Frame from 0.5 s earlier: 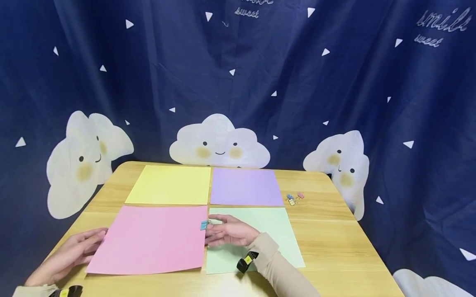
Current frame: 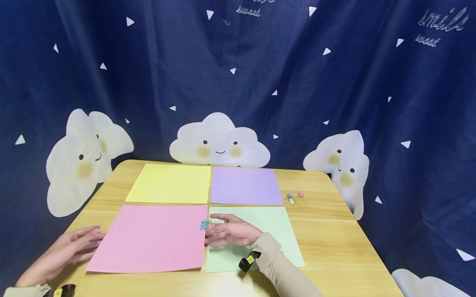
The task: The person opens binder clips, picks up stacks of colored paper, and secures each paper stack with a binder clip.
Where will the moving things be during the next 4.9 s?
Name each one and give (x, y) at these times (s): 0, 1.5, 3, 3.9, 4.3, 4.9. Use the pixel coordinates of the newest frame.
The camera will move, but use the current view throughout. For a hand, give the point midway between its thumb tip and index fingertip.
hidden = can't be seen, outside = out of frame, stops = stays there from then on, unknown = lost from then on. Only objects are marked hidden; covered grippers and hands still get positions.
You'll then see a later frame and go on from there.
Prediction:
left hand: (93, 232) (103, 214) (122, 187) (129, 189) (130, 194) (140, 195)
right hand: (208, 223) (243, 210) (292, 196) (294, 200) stops

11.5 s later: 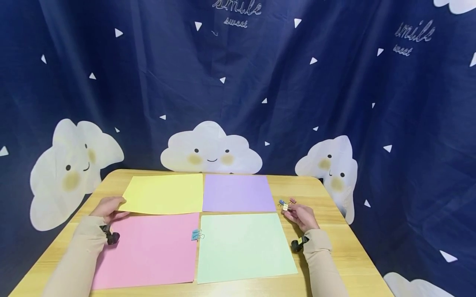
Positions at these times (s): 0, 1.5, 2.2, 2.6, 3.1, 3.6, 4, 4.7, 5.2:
yellow paper stack: (164, 194) (163, 193) (163, 191) (162, 190) (162, 189) (161, 189) (161, 188) stops

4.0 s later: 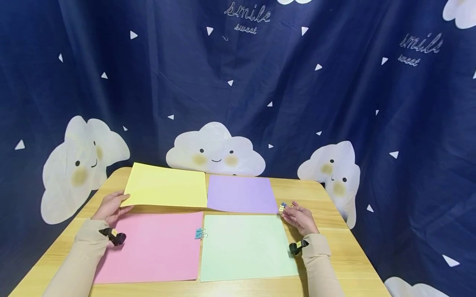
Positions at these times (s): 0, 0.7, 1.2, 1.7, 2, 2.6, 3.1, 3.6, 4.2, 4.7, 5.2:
yellow paper stack: (167, 186) (168, 185) (167, 183) (170, 182) (173, 182) (180, 181) (187, 183) (191, 185) (196, 186) (198, 188) (201, 190)
yellow binder clip: (281, 208) (280, 207) (279, 207) (278, 207) (278, 206) (277, 205) (273, 205) (270, 205) (266, 204) stops
left hand: (125, 194) (128, 192) (127, 191) (129, 191) (133, 189) (140, 189) (145, 189) (151, 190) (153, 191) (156, 192) (157, 195)
right hand: (286, 209) (287, 207) (286, 207) (286, 209) (286, 209) (284, 208) (280, 208) (278, 208) (274, 207) stops

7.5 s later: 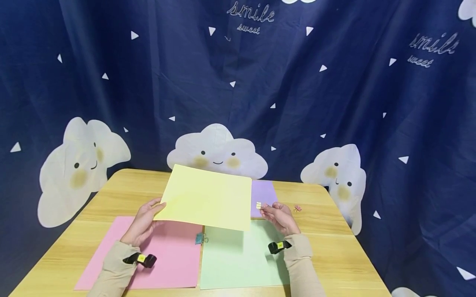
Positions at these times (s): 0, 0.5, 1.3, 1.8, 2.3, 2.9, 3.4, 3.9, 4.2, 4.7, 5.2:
right hand: (268, 209) (266, 209) (265, 208) (265, 208) (264, 207) (262, 205) (262, 205) (262, 204) (260, 203) stops

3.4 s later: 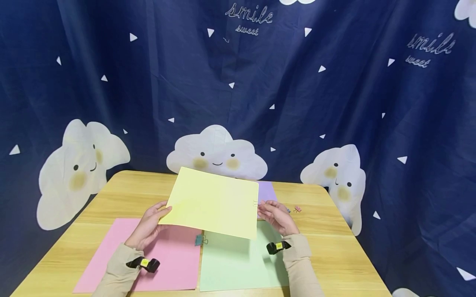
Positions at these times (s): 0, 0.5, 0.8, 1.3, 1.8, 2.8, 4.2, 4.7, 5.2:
right hand: (261, 206) (261, 205) (260, 204) (259, 202) (258, 201) (255, 205) (252, 203) (252, 200) (247, 202)

